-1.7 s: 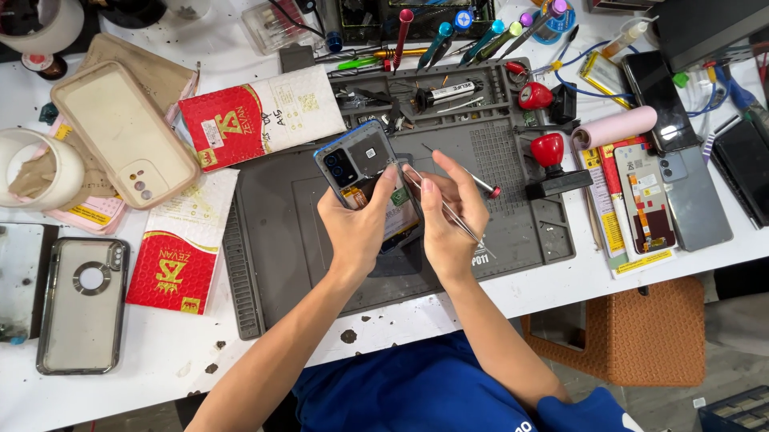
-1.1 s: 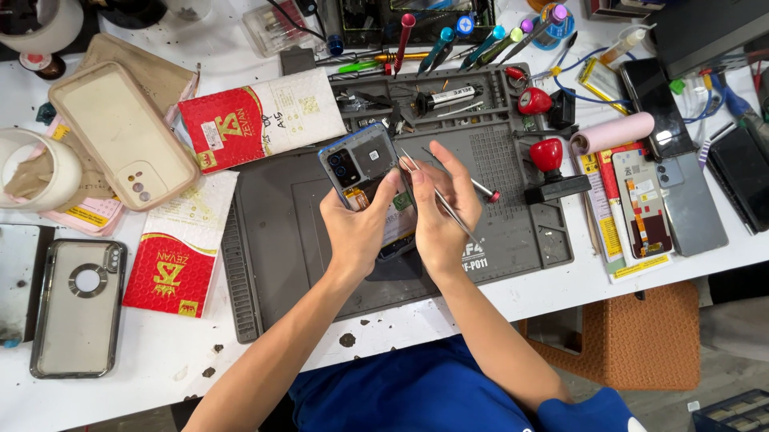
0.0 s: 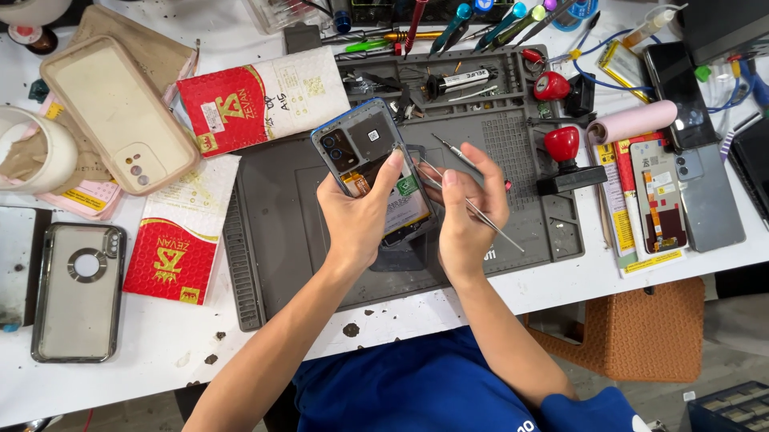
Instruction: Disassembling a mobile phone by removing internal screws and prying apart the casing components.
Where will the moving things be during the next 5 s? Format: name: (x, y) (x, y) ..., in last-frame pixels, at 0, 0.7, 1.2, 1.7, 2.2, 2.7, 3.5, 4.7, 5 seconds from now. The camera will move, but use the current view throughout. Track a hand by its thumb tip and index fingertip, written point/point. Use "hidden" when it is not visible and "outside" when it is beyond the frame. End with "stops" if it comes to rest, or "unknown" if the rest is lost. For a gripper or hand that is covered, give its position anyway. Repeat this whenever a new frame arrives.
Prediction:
metal tweezers: (471, 206) (469, 198) (469, 197) (464, 210) (469, 203) (532, 118) outside hidden hidden
left hand: (398, 158)/(389, 152) (401, 159)/(388, 154) (411, 162)/(396, 158) (396, 161)/(385, 158) (404, 160)/(393, 157) (405, 148)/(391, 145) (383, 148)/(385, 154) (385, 148)/(386, 154) (366, 146)/(376, 154)
right hand: (452, 172)/(467, 146) (444, 165)/(455, 141) (445, 162)/(457, 140) (438, 173)/(443, 155) (443, 165)/(444, 149) (512, 110)/(531, 114) outside (554, 28)/(543, 17) (614, 5)/outside

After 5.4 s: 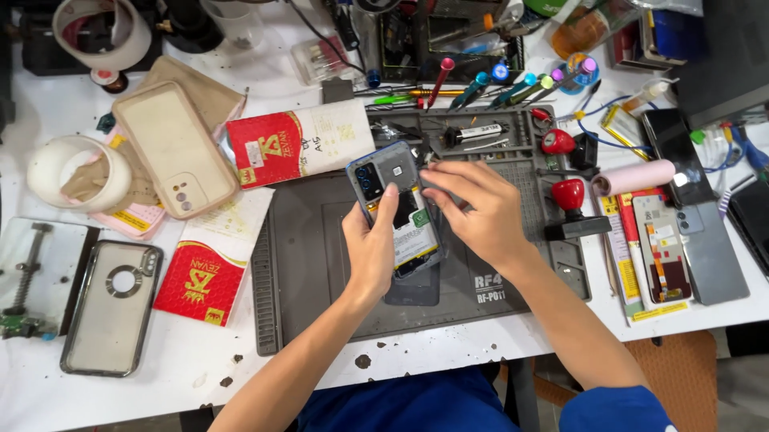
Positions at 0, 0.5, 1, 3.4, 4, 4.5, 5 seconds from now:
left hand: (397, 182)/(396, 222) (395, 191)/(400, 220) (393, 191)/(399, 215) (406, 184)/(412, 198) (401, 186)/(407, 201) (406, 191)/(408, 203) (417, 198)/(414, 203)
right hand: (426, 180)/(419, 174) (422, 187)/(424, 189) (426, 196)/(430, 202) unknown

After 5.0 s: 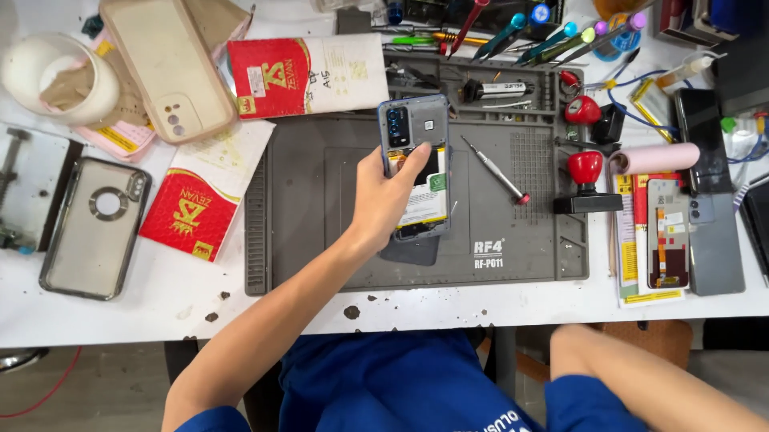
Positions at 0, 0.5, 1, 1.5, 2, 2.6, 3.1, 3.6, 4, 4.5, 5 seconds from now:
blue phone with back removed: (416, 167) (421, 168) (419, 164) (420, 169) (419, 169) (427, 164) (427, 164) (430, 161) (432, 163) (430, 162) (439, 169)
silver screwdriver with red cap: (497, 172) (505, 168) (509, 131) (509, 140) (511, 136) (483, 118) (479, 126) (486, 128) (486, 129) (472, 134) (502, 137)
left hand: (427, 154)/(423, 159) (444, 182)/(444, 142) (438, 164)/(439, 131) (445, 178)/(437, 125) (445, 180)/(435, 125) (450, 199)/(435, 128) (447, 203)/(441, 113) (453, 199)/(443, 107) (455, 203)/(447, 105) (455, 206)/(447, 108) (468, 213)/(451, 116)
right hand: (742, 194)/(755, 152) (494, 164)/(508, 163) (493, 121)/(495, 119) (493, 127)/(495, 126) (504, 127)/(500, 123) (455, 121)/(457, 119) (452, 124)/(452, 121) (454, 120)/(455, 116) (452, 122)/(453, 121) (449, 127)/(451, 124) (468, 134)/(468, 123)

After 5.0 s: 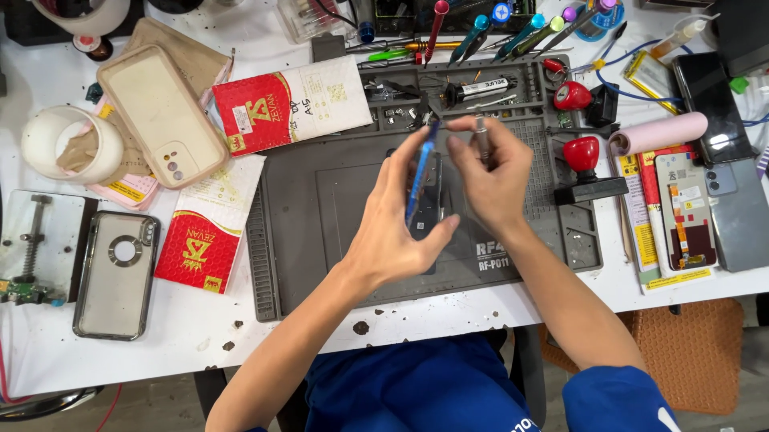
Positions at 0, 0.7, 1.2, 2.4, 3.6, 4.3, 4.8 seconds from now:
blue phone with back removed: (421, 178) (386, 198) (394, 199) (414, 200) stops
silver screwdriver with red cap: (482, 137) (472, 164) (527, 145) (691, 107) (614, 115) (624, 113) (522, 137)
left hand: (456, 218)/(425, 124) (388, 196)/(434, 162) (388, 210)/(424, 166) (450, 210)/(441, 182) stops
right hand: (450, 138)/(449, 127) (473, 164)/(454, 164) (511, 145)/(493, 126) (651, 99)/(651, 92) (580, 125)/(619, 101) (582, 126)/(630, 93) (504, 137)/(585, 108)

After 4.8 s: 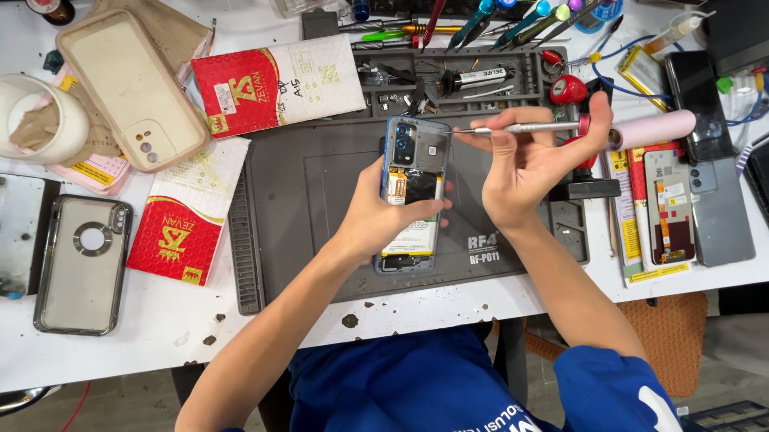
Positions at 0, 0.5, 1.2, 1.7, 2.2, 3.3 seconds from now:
blue phone with back removed: (413, 192) (415, 195) (416, 197) (415, 197) (411, 174) (418, 175)
silver screwdriver with red cap: (525, 127) (518, 128) (511, 132) (524, 128) (503, 136) (528, 134)
left hand: (445, 204)/(438, 172) (449, 205)/(438, 177) (454, 214)/(447, 183) (449, 206)/(437, 179) (440, 194)/(426, 136) (413, 207)/(422, 141)
right hand: (506, 126)/(593, 99) (497, 125)/(570, 97) (499, 134)/(571, 98) (501, 131)/(598, 98) (483, 139)/(516, 91) (508, 137)/(510, 99)

